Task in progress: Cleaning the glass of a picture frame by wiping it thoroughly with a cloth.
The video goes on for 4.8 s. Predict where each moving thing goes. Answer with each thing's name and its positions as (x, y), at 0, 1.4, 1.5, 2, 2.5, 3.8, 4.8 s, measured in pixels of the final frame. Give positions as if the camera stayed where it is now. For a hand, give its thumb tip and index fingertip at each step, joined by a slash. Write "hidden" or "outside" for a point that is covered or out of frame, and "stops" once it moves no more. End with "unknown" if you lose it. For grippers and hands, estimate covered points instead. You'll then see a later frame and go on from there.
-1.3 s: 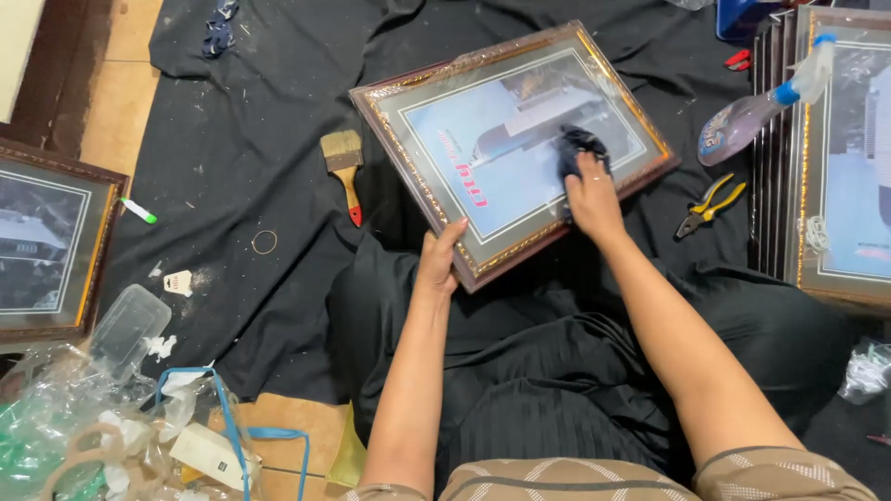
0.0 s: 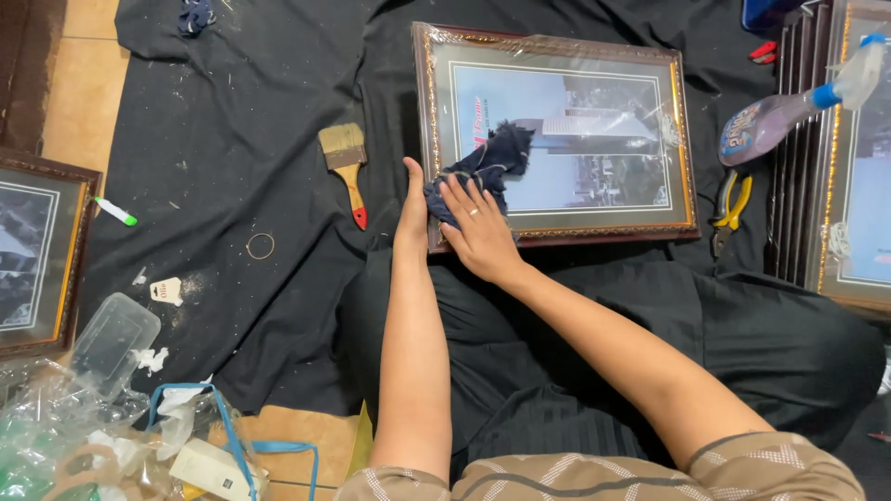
brown and gold framed City Tower picture: (554, 136) (556, 138) (557, 138) (554, 138) (557, 141) (559, 113) (549, 106)
dark blue wiping cloth: (483, 168) (465, 161) (463, 168) (509, 209) (663, 199) (666, 57) (451, 54)
left hand: (405, 157)/(432, 166) (415, 151)/(434, 165) (416, 152)/(433, 167) (434, 151)/(440, 168) (438, 161)/(443, 177) (429, 142)/(434, 159) (428, 133)/(435, 149)
right hand: (441, 226)/(440, 186) (466, 186)/(466, 149) (469, 196)/(465, 159) (520, 231)/(504, 204) (660, 214)/(675, 196) (665, 65)/(676, 44) (452, 76)/(444, 43)

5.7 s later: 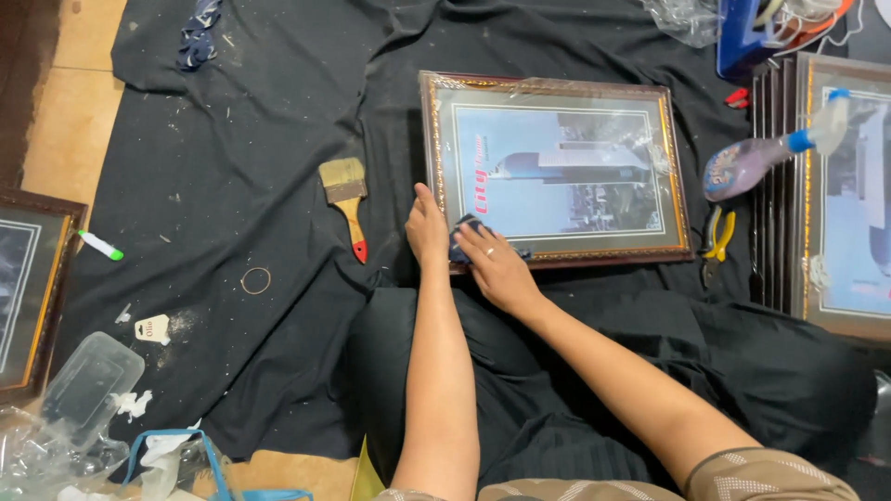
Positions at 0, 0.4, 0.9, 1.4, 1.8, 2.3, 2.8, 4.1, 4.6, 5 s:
dark blue wiping cloth: (471, 238) (589, 221) (661, 204) (599, 205) (470, 202) (473, 195) (628, 177) (443, 164) (533, 152) (656, 156)
right hand: (474, 263)/(454, 237) (589, 238)/(594, 212) (660, 216)/(675, 196) (593, 220)/(603, 196) (471, 224)/(466, 191) (484, 215)/(469, 188) (627, 193)/(631, 167) (439, 205)/(421, 178) (530, 178)/(524, 148) (645, 168)/(660, 148)

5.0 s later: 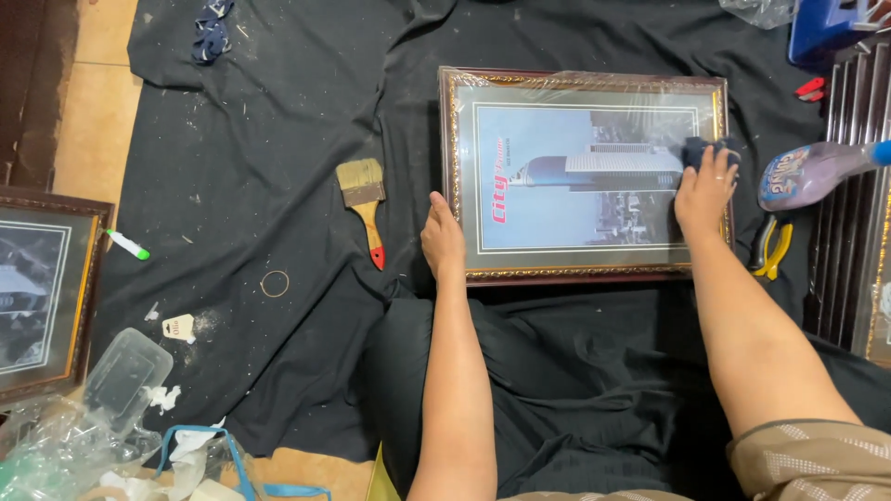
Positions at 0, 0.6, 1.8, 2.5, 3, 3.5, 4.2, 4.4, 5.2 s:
dark blue wiping cloth: (706, 154) (556, 141) (711, 97) (514, 88) (515, 112) (713, 135) (470, 165) (480, 180) (677, 188)
right hand: (692, 168)/(711, 145) (549, 160)/(552, 136) (694, 112)/(714, 93) (500, 113)/(508, 86) (522, 141)/(509, 112) (700, 153)/(716, 128) (463, 201)/(457, 171) (489, 207)/(469, 184) (656, 204)/(674, 185)

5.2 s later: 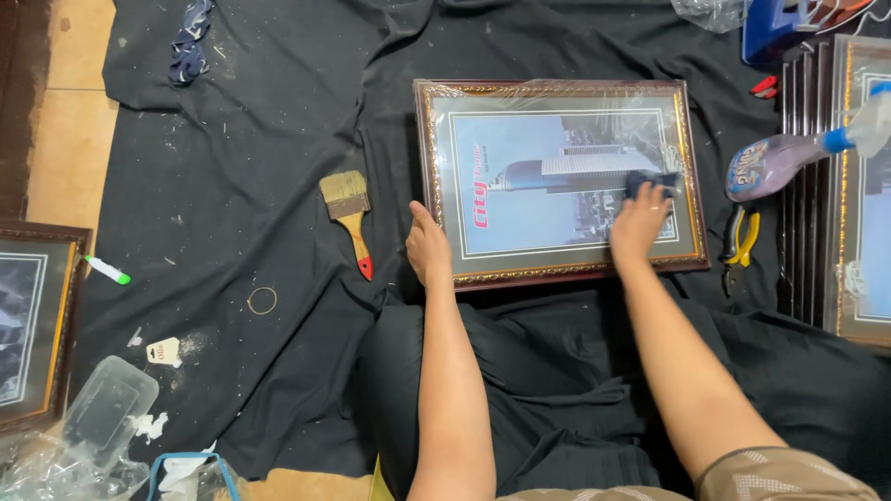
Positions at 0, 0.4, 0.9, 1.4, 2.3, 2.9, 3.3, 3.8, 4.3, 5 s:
dark blue wiping cloth: (649, 185) (479, 202) (572, 199) (666, 217) (510, 246) (681, 230) (669, 189) (654, 97) (659, 138) (640, 195)
right hand: (631, 201)/(646, 182) (477, 232)/(471, 205) (571, 221)/(569, 196) (649, 232)/(667, 214) (512, 274)/(503, 248) (665, 237)/(686, 226) (652, 200)/(670, 187) (638, 112)/(651, 92) (644, 157)/(654, 132) (624, 221)/(637, 192)

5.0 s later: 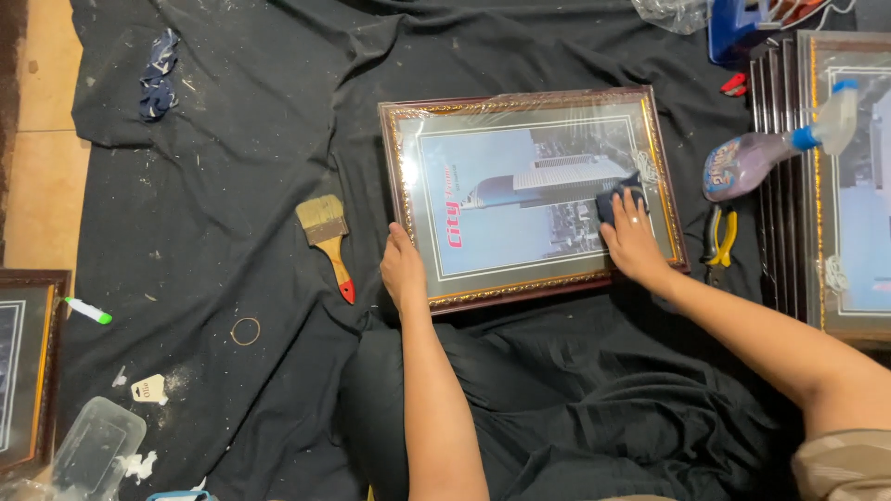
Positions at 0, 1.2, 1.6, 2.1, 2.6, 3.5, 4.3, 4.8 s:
dark blue wiping cloth: (620, 200) (565, 244) (541, 155) (529, 142) (511, 269) (461, 170) (410, 154) (411, 163)
right hand: (605, 227)/(616, 197) (561, 281)/(551, 246) (529, 176)/(536, 145) (526, 162)/(517, 134) (512, 300)/(492, 275) (459, 191)/(449, 163) (408, 177)/(397, 147) (409, 188)/(393, 160)

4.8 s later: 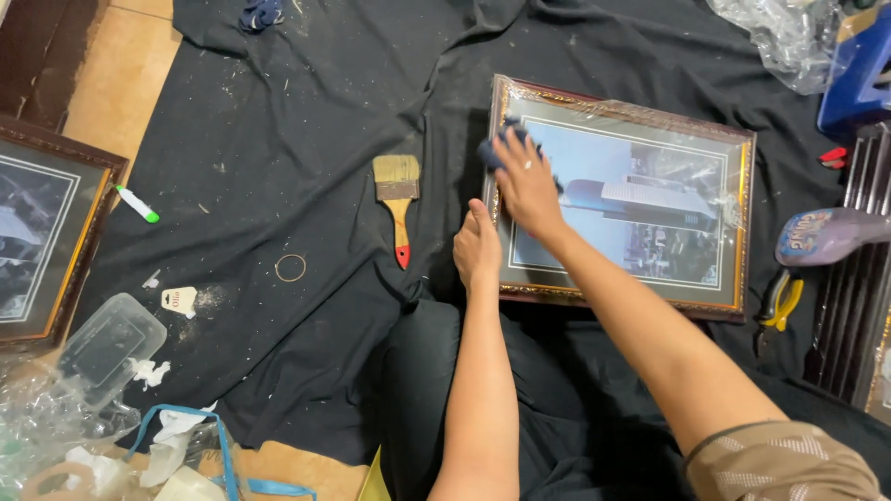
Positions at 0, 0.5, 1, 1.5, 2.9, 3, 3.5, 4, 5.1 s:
dark blue wiping cloth: (510, 147) (565, 243) (723, 258) (517, 189) (525, 116) (513, 114) (713, 189) (613, 203) (683, 261)
right hand: (499, 172)/(493, 139) (551, 269)/(552, 238) (709, 255)/(730, 246) (501, 214)/(502, 183) (508, 132)/(512, 104) (495, 136)/(498, 105) (698, 199)/(713, 178) (597, 218)/(607, 194) (667, 269)/(684, 253)

